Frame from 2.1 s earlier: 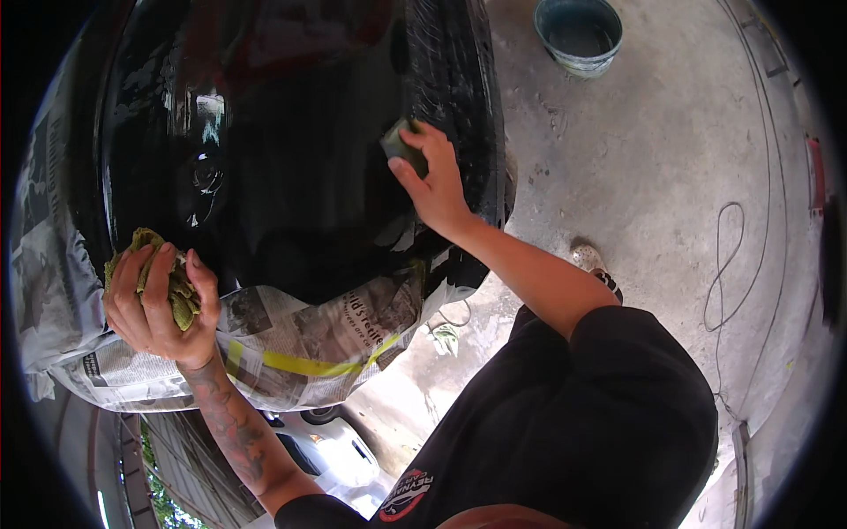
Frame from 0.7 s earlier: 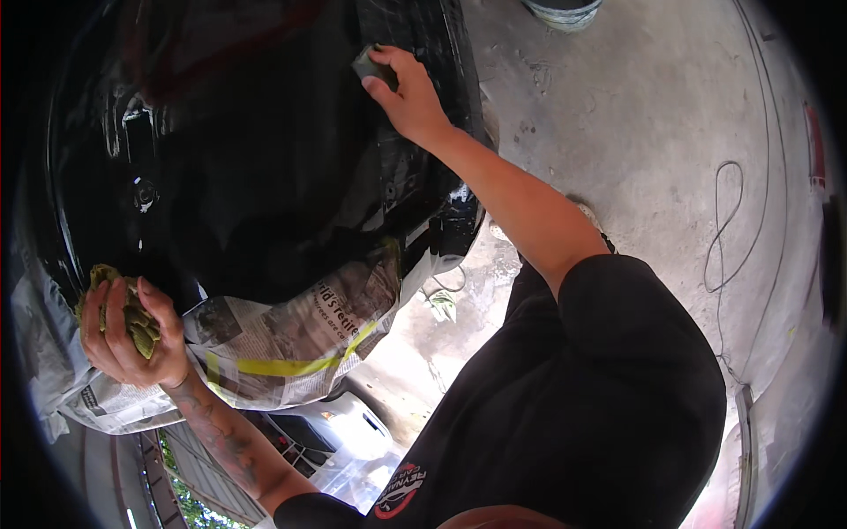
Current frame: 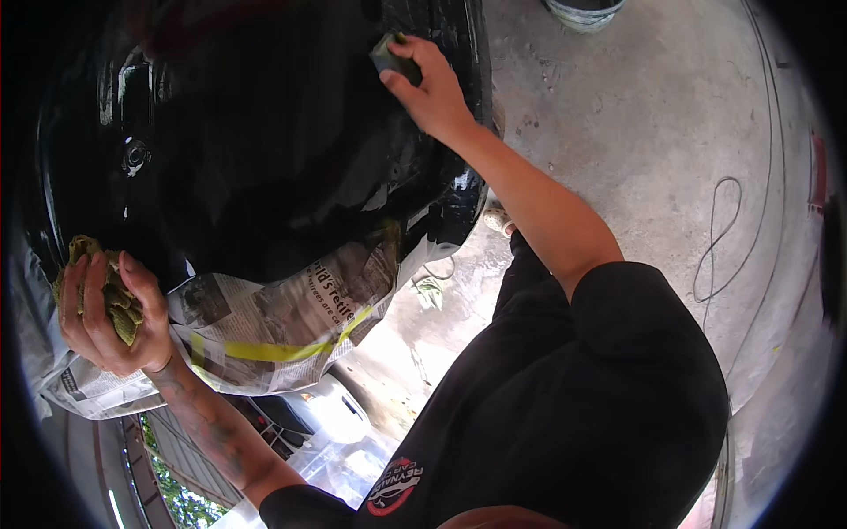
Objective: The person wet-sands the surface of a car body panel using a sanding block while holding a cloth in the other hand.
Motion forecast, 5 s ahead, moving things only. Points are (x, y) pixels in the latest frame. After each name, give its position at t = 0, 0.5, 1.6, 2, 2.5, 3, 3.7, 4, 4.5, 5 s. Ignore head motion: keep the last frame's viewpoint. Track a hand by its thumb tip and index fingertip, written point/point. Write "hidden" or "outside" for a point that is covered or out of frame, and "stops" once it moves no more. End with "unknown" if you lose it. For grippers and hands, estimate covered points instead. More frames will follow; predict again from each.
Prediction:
green sanding block: (400, 62) (400, 160) (348, 219) (343, 222) (407, 180) (392, 193) (286, 237) (284, 223) (217, 157) (224, 88)
grey sandpaper sheet: (384, 58) (387, 158) (323, 221) (316, 224) (386, 184) (372, 198) (259, 243) (257, 229) (199, 185) (182, 88)
yellow-green cloth: (111, 296) (107, 287) (113, 279) (115, 277) (108, 267) (109, 269) (116, 267) (128, 265) (124, 271) (121, 276)
left hand: (104, 250)/(91, 256) (108, 236)/(92, 244) (115, 223)/(102, 227) (117, 220)/(103, 222) (110, 222)/(95, 228) (111, 222)/(96, 228) (117, 226)/(104, 235) (122, 229)/(114, 241) (119, 225)/(106, 241) (118, 236)/(104, 242)
right hand: (384, 78)/(393, 48) (394, 179)/(395, 147) (351, 241)/(323, 247) (347, 242)/(321, 253) (413, 199)/(389, 200) (397, 214)/(379, 212) (301, 267)/(274, 275) (292, 251)/(262, 254) (237, 204)/(207, 189) (169, 109)/(174, 58)

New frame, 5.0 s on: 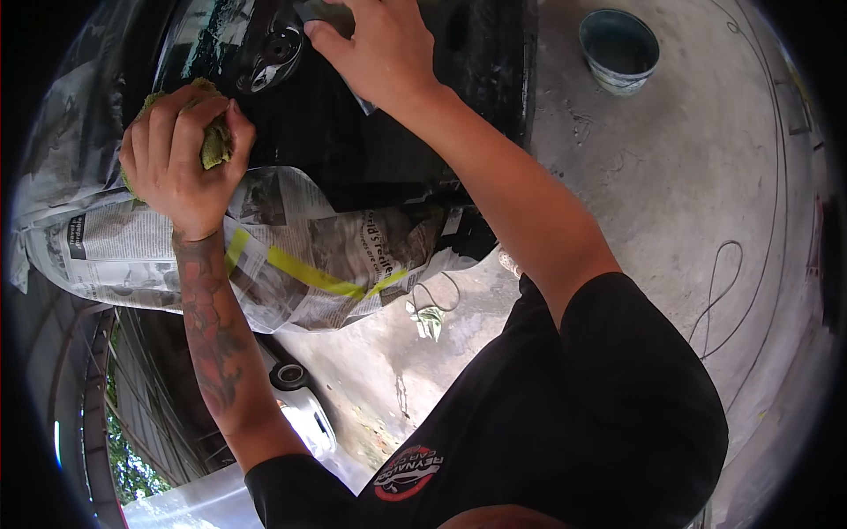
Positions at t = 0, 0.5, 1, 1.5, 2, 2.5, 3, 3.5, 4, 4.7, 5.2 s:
green sanding block: (357, 42) (377, 5) (411, 18) (427, 36) (457, 23) (475, 13) (463, 92) (448, 161) (458, 135) (464, 84) (450, 60)
grey sandpaper sheet: (331, 24) (368, 42) (399, 48) (409, 29) (440, 14) (460, 9) (451, 86) (437, 156) (446, 130) (453, 77) (435, 54)
yellow-green cloth: (209, 136) (208, 135) (211, 133) (205, 140) (208, 132) (202, 140) (194, 149) (188, 153) (191, 152) (196, 158) (198, 161)
left hand: (224, 104)/(217, 96) (225, 107)/(220, 100) (229, 103)/(223, 97) (223, 106)/(221, 98) (225, 100)/(223, 93) (219, 102)/(216, 97) (207, 107)/(202, 105) (203, 109)/(193, 107) (202, 105)/(192, 103) (204, 115)/(195, 112) (206, 119)/(198, 114)
right hand: (316, 33)/outside (365, 10)/outside (387, 26)/(404, 6) (406, 43)/(421, 23) (438, 33)/(448, 18) (461, 11)/outside (449, 101)/(460, 80) (436, 188)/(442, 164) (445, 151)/(454, 129) (451, 86)/(462, 67) (439, 55)/(455, 35)

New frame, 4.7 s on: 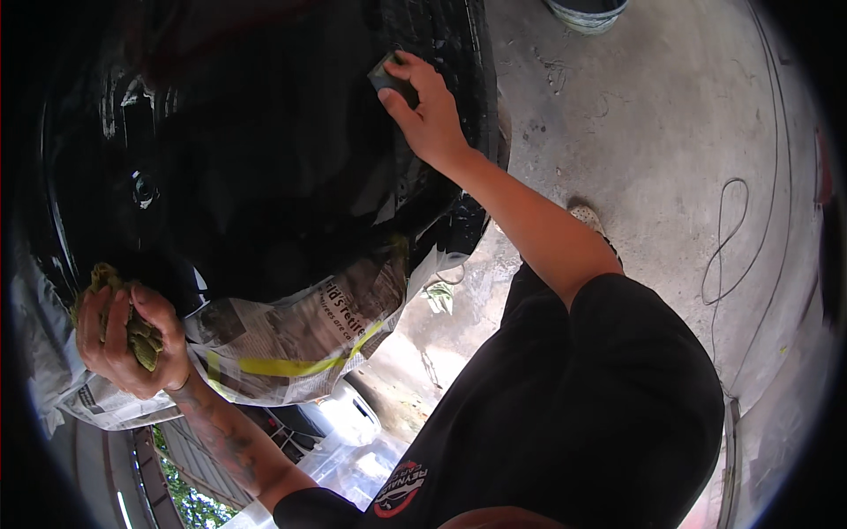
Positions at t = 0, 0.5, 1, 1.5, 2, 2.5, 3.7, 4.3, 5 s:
green sanding block: (397, 83) (365, 69) (361, 39) (405, 118) (410, 139) (371, 227) (394, 221) (401, 193) (337, 234)
grey sandpaper sheet: (381, 79) (344, 67) (339, 37) (390, 116) (393, 137) (353, 237) (377, 226) (389, 194) (312, 242)
yellow-green cloth: (136, 331) (139, 337) (141, 338) (141, 340) (138, 330) (133, 316) (128, 305) stops
left hand: (120, 285)/(112, 290) (124, 289)/(114, 294) (127, 290)/(117, 294) (128, 291)/(118, 295) (120, 284)/(112, 292) (121, 263)/(114, 274) (121, 254)/(108, 264) (117, 255)/(108, 264) (125, 255)/(112, 264)
right hand: (382, 91)/(390, 62) (349, 66)/(362, 34) (339, 56)/(348, 26) (390, 127)/(396, 96) (400, 162)/(401, 132) (378, 255)/(358, 249) (402, 236)/(380, 237) (404, 212)/(391, 194) (347, 259)/(318, 262)

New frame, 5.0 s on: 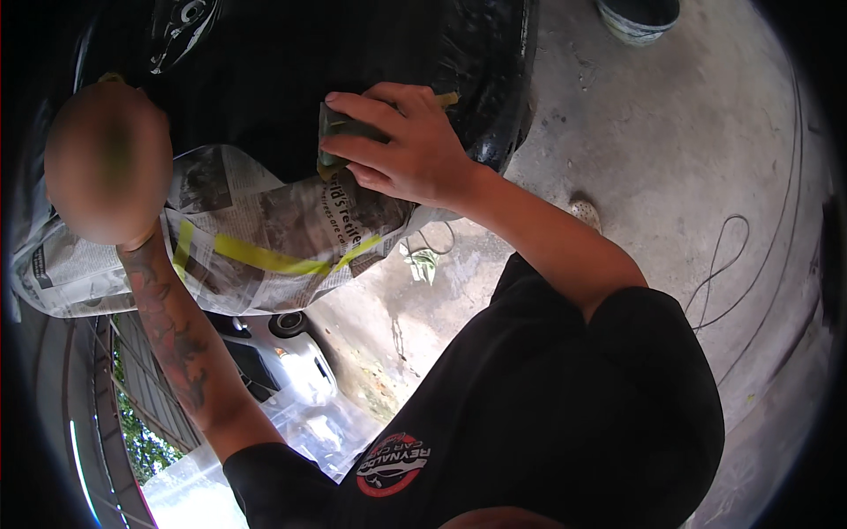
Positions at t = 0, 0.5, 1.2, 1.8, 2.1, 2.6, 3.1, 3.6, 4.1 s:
green sanding block: (359, 132) (430, 126) (404, 124) (376, 122) (284, 16) outside outside (340, 13) (367, 54)
grey sandpaper sheet: (330, 135) (415, 124) (386, 123) (355, 124) (251, 22) outside outside (319, 20) (346, 60)
yellow-green cloth: (116, 145) (116, 143) (113, 146) (124, 149) (136, 129) (131, 131) (124, 137) (122, 139) (125, 144)
left hand: (135, 92)/(119, 92) (127, 92)/(116, 93) (125, 91)/(114, 92) (143, 107)/(129, 110) (149, 90)/(135, 106) (151, 86)/(133, 99) (153, 97)/(136, 104) (152, 94)/(134, 101) (146, 99)/(131, 101)
right hand: (360, 165)/(332, 153) (424, 147)/(425, 119) outside (372, 158)/(353, 132) (275, 58)/(264, 10) outside (289, 11)/outside (323, 49)/(338, 1) (354, 68)/(376, 28)

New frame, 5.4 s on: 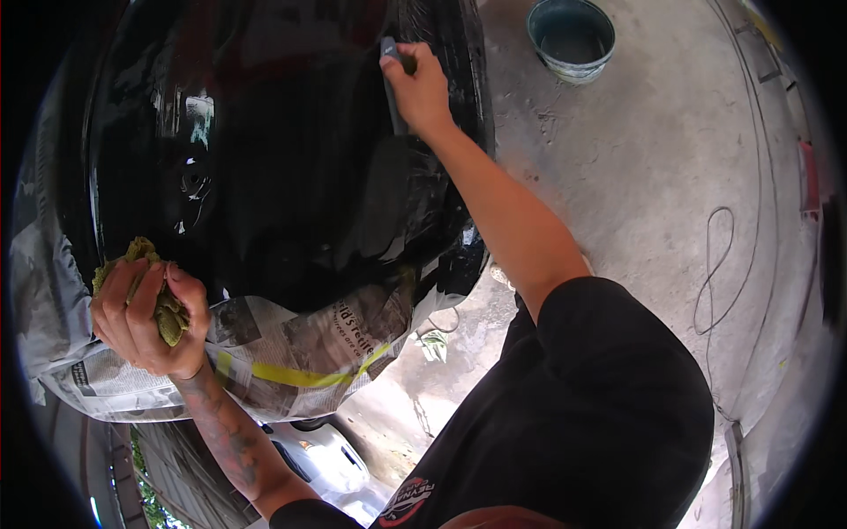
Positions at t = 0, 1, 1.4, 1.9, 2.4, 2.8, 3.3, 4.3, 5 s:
green sanding block: (406, 62) (421, 96) (411, 242) (476, 259) (459, 348) (463, 301) (415, 283) (272, 227) (379, 317)
grey sandpaper sheet: (392, 69) (405, 94) (397, 242) (459, 261) (454, 355) (473, 342) (526, 431) (524, 438) (520, 442)
yellow-green cloth: (159, 304) (158, 301) (161, 279) (382, 427) (444, 381) (457, 371) hidden hidden hidden
left hand: (157, 259)/(154, 259) (156, 254)/(152, 258) (161, 240)/(155, 245) (398, 412)/(381, 394) (466, 378)/(408, 339) (468, 354)/(440, 347) (526, 422)/(516, 422) (528, 435)/(524, 434) (524, 442)/(518, 441)
right hand: (383, 61)/(400, 49) (401, 106)/(410, 86) (407, 260)/(405, 241) (458, 275)/(462, 249) (448, 352)/(434, 331) (458, 291)/(450, 300) unknown

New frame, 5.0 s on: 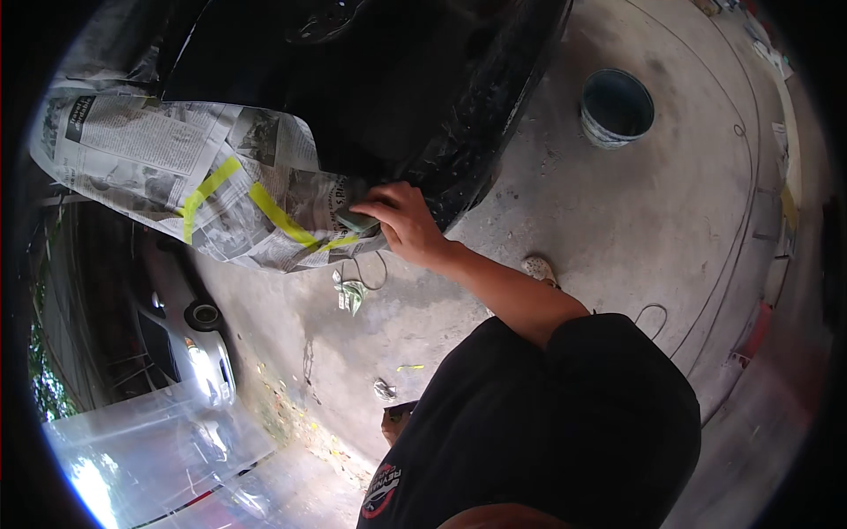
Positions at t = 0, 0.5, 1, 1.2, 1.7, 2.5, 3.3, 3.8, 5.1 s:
green sanding block: (359, 214) (420, 116) (517, 23) (463, 83) (434, 189) (399, 176) (538, 61) (422, 141) outside
grey sandpaper sheet: (402, 409) (399, 421) (396, 409) (394, 404) (390, 388) (427, 415) (400, 423) (400, 442) (434, 369)
left hand: (406, 410)/(400, 408) (410, 416)/(404, 415) (403, 423)/(397, 423) (409, 436)/(403, 436) (388, 398)/(383, 394) (429, 416)/(426, 414) (410, 417)/(404, 415) (407, 437)/(402, 436) (427, 377)/(418, 379)
right hand: (390, 210)/(359, 200) (434, 132)/(418, 103) (516, 31)/(519, 13) (464, 97)/(463, 73) (440, 200)/(439, 167) (413, 200)/(374, 180) (536, 61)/(536, 47) (431, 159)/(422, 129) outside

